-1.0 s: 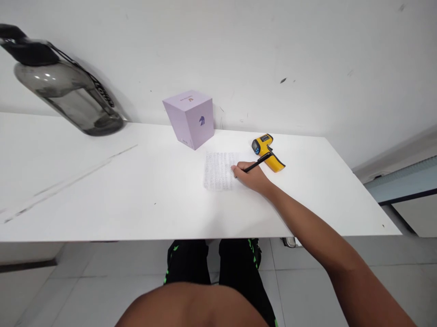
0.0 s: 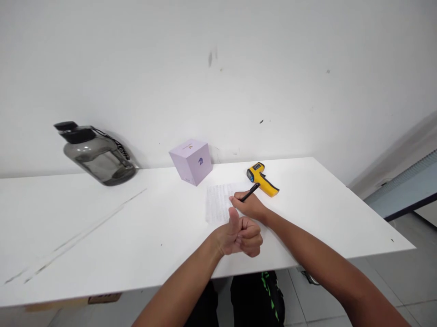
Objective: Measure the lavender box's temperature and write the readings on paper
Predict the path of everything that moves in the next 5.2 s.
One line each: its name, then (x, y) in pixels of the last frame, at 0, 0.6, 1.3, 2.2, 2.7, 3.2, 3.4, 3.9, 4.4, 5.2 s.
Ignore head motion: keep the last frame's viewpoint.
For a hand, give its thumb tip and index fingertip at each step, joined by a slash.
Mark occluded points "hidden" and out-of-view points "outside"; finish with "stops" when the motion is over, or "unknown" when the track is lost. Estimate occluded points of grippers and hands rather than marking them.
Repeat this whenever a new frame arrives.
black pen: (247, 194) (247, 196) (247, 196) (248, 200) (249, 201) (249, 201) (245, 204) (223, 202) stops
left hand: (233, 204)/(237, 234) (224, 209)/(235, 238) (221, 208)/(234, 238) (222, 205)/(235, 236) (252, 216)/(232, 230) (251, 221)/(245, 231) (243, 209)/(235, 221) (201, 169)/(194, 172) (202, 179)/(168, 169) (200, 179)/(173, 170)
right hand: (230, 198)/(243, 203) (229, 197)/(240, 205) (227, 196)/(238, 206) (226, 199)/(233, 207) (226, 200)/(233, 207) (226, 200)/(233, 207) (229, 199)/(227, 198) (238, 190)/(231, 182) (235, 192)/(230, 186) (235, 195)/(230, 190)

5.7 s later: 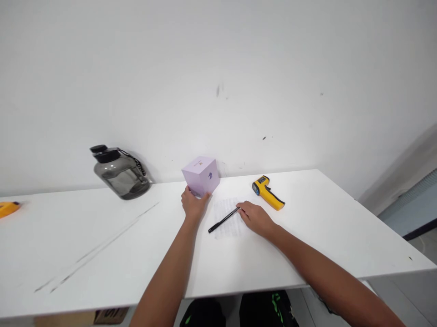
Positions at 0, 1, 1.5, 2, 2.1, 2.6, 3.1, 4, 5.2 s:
lavender box: (201, 176) (199, 178) (200, 178) (198, 177) (199, 178) (205, 179) (208, 180) (213, 182) (213, 183)
yellow infrared thermometer: (267, 193) (267, 193) (267, 193) (262, 189) (264, 189) (243, 178) (229, 191) stops

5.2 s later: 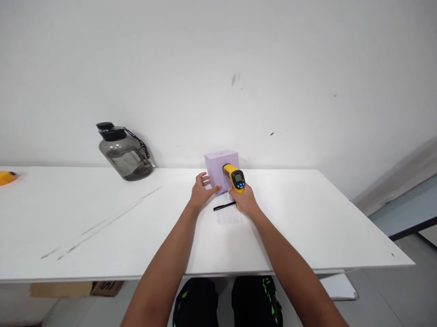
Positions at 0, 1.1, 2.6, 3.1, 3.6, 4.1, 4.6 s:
yellow infrared thermometer: (235, 181) (244, 176) stops
right hand: (228, 190)/(233, 188) (236, 183)/(241, 177) stops

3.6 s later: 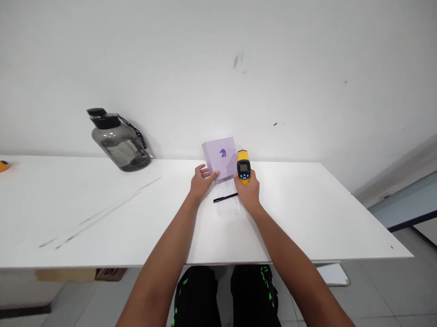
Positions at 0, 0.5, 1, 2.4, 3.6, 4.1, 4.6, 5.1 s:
black pen: (227, 197) (227, 197) (227, 197) (227, 197) (227, 197) (225, 197) (263, 198) (265, 192)
yellow infrared thermometer: (244, 168) (243, 168) (243, 168) (242, 169) (257, 173) (260, 177) stops
right hand: (236, 175)/(240, 171) (235, 175)/(240, 171) (236, 176)/(240, 171) (235, 176)/(239, 170) (257, 184)/(262, 174) (245, 193)/(240, 190) (249, 188)/(250, 195) (245, 191)/(254, 201)

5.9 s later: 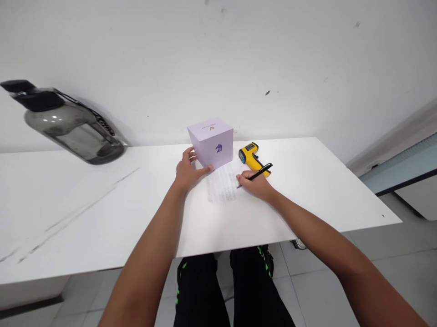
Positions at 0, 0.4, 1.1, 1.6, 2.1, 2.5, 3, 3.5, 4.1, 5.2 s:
black pen: (255, 176) (253, 176) (254, 177) (254, 176) (254, 176) (255, 176) (254, 176) (255, 177) (231, 189) (229, 201)
yellow infrared thermometer: (253, 158) (253, 158) (253, 158) (253, 158) (253, 158) (253, 158) (253, 158) (253, 158) (253, 158) (234, 154)
left hand: (212, 169)/(195, 148) (213, 169)/(195, 148) (212, 169)/(195, 148) (212, 169)/(196, 149) (212, 168)/(197, 150) (212, 169)/(197, 150) (212, 168)/(197, 150) (212, 168)/(197, 150) (212, 168)/(197, 150) (209, 160)/(197, 152)
right hand: (236, 176)/(248, 184) (235, 177)/(249, 183) (236, 176)/(249, 183) (236, 176)/(250, 182) (237, 177)/(251, 182) (238, 175)/(250, 183) (238, 175)/(249, 184) (236, 174)/(245, 185) (243, 179)/(234, 171) (223, 162)/(228, 160)

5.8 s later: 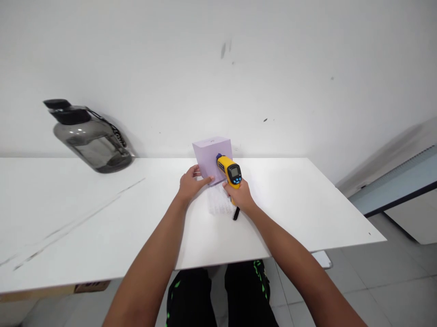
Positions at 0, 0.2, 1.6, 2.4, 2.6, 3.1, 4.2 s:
black pen: (237, 212) (237, 212) (237, 212) (237, 212) (237, 212) (261, 193) (253, 192)
yellow infrared thermometer: (230, 174) (231, 173) (251, 162) (257, 169) (257, 168) (259, 173) (259, 173)
right hand: (222, 183)/(226, 181) (223, 182)/(226, 181) (237, 170)/(251, 160) (253, 176)/(261, 171) (253, 181)/(249, 174) (244, 187)/(246, 189) (236, 195)/(241, 205)

